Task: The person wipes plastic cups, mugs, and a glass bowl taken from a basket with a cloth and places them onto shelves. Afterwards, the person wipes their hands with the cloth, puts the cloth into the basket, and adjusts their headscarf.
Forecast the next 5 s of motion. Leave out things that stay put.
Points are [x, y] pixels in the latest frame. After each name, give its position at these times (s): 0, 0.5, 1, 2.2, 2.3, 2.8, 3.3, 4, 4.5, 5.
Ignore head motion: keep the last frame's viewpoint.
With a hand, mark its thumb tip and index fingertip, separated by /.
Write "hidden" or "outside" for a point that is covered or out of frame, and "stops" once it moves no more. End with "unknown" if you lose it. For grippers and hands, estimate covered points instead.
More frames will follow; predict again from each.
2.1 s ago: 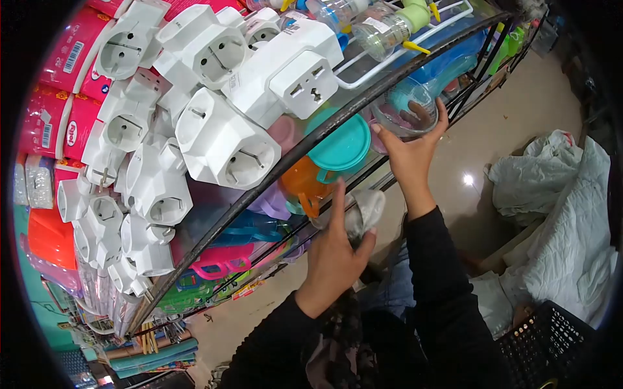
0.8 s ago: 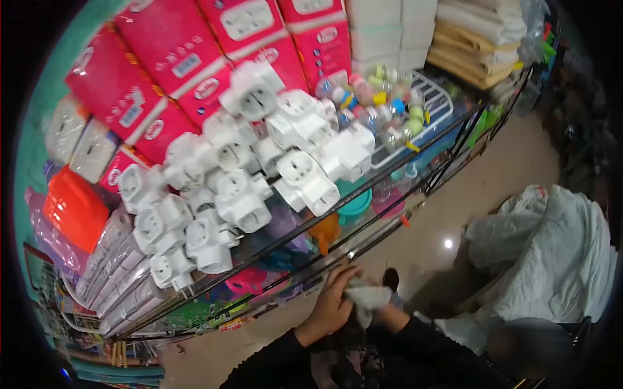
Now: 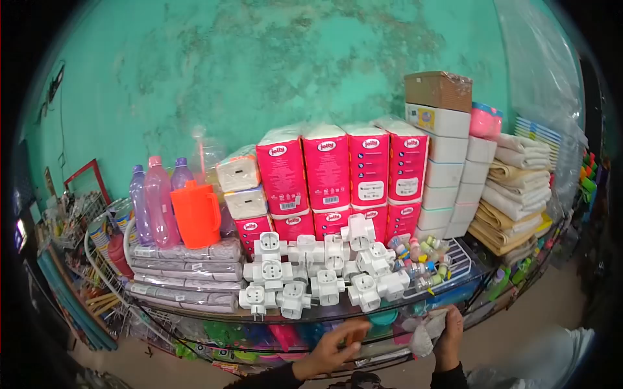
grey wiping cloth: [426, 333] [420, 313] [394, 282] [415, 304] [392, 299] [414, 304] [418, 313] [436, 302] [429, 300] [418, 304]
left hand: [359, 345]/[364, 323] [425, 323]/[409, 289] [417, 293]/[410, 270] [402, 316]/[407, 291] [400, 296]/[395, 274] [395, 305]/[398, 283] [426, 303]/[424, 305] [423, 287]/[424, 293] [406, 276]/[408, 281] [422, 284]/[422, 282]
right hand: [449, 309]/[434, 317] [434, 288]/[417, 274] [426, 308]/[416, 295] [415, 303]/[419, 277] [399, 304]/[403, 278] [440, 303]/[439, 292] [424, 289]/[426, 272] [450, 302]/[451, 301] [467, 297]/[466, 291] [433, 290]/[434, 281]

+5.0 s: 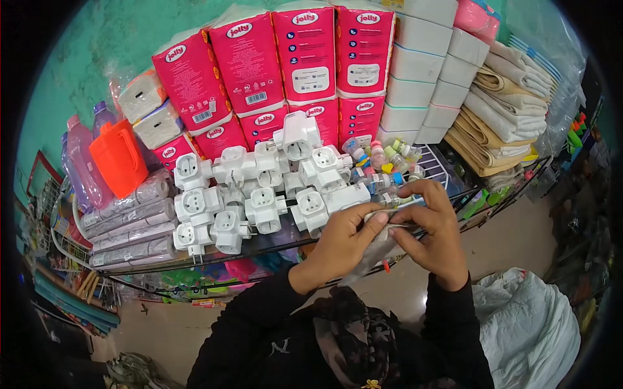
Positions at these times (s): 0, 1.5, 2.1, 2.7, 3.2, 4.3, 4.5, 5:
grey wiping cloth: [378, 245] [401, 237] [413, 243] [410, 259] [328, 290] [224, 311] [238, 312] [280, 329]
left hand: [384, 216]/[384, 210] [392, 229]/[398, 219] [386, 231]/[405, 215] [399, 256]/[398, 241] [307, 296]/[308, 281] [219, 311]/[232, 321] [232, 310]/[242, 324] [276, 322]/[284, 330]
right hand: [400, 227]/[402, 216] [421, 240]/[424, 211] [442, 243]/[441, 243] [437, 256]/[423, 255] [346, 291]/[346, 273] [223, 326]/[226, 322] [239, 326]/[242, 322] [283, 338]/[287, 323]

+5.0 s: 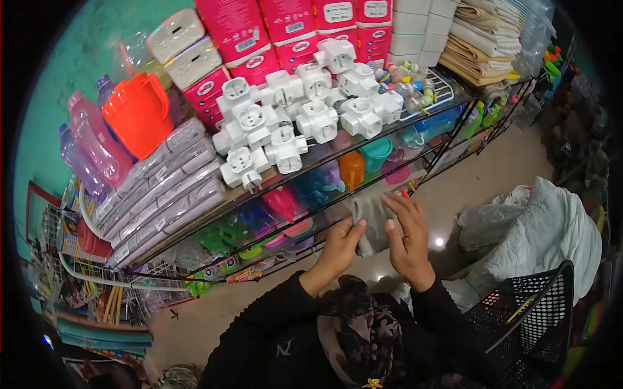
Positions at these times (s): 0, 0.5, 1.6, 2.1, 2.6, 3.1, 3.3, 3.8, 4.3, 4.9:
grey wiping cloth: [371, 222] [371, 233] [378, 320] [426, 332] [458, 373] outside outside [458, 388] [452, 383] [448, 387]
left hand: [362, 220]/[368, 231] [351, 222]/[361, 226] [369, 301]/[378, 299] [430, 329]/[440, 323] [458, 379]/[485, 350] outside [518, 386]/[527, 381] [465, 384]/[481, 382] [448, 385]/[474, 379] [420, 302]/[435, 280]
right hand: [384, 221]/[383, 203] [395, 218]/[377, 216] [393, 333]/[398, 332] [401, 357]/[420, 350] outside unknown

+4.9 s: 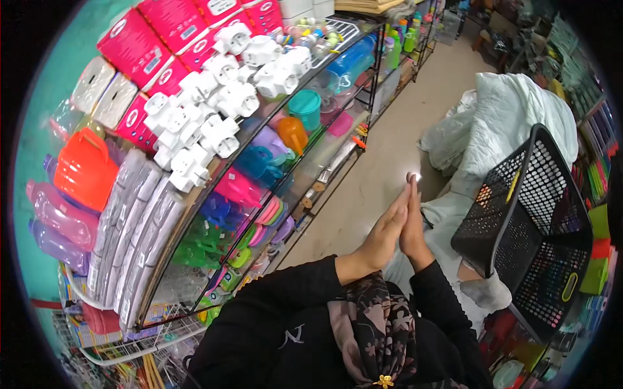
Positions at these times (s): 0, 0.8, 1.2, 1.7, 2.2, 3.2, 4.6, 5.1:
left hand: [401, 206]/[408, 183] [290, 234]/[301, 215] [285, 248]/[288, 224] [288, 226]/[310, 220] [302, 276]/[315, 262] [276, 343]/[276, 341] [258, 358]/[261, 354] [263, 309]/[267, 298]
right hand: [405, 216]/[403, 182] [294, 251]/[293, 221] [291, 226]/[281, 226] [296, 242]/[291, 222] [350, 250]/[340, 236] [370, 251]/[366, 234] [426, 298]/[425, 295] [304, 287]/[276, 267]

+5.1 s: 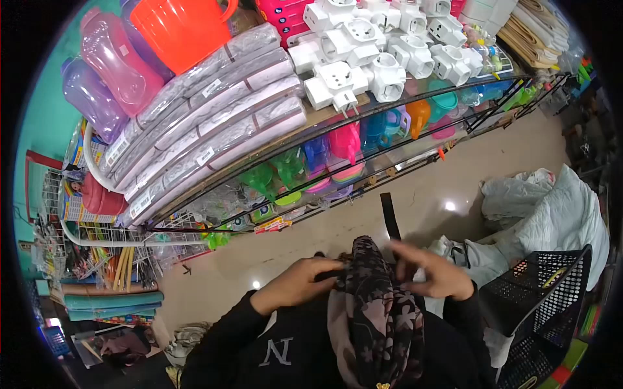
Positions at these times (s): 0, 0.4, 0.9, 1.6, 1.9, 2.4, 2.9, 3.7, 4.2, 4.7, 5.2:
left hand: [336, 280]/[344, 269] [341, 257]/[350, 241] [338, 280]/[351, 263] [334, 277]/[342, 259] [359, 280]/[377, 269] [378, 279]/[369, 275] [382, 293]/[379, 278] [390, 291]/[384, 273] [390, 290]/[381, 273] [391, 275]/[384, 265] [227, 212]/[246, 211]
right hand: [403, 279]/[387, 246] [463, 243]/[456, 220] [413, 291]/[391, 257] [401, 292]/[381, 275] [390, 282]/[375, 264] [403, 290]/[405, 284] [410, 292]/[416, 261] [405, 293]/[408, 268] [410, 294]/[416, 279] [423, 286]/[423, 270] [456, 278]/[450, 274]

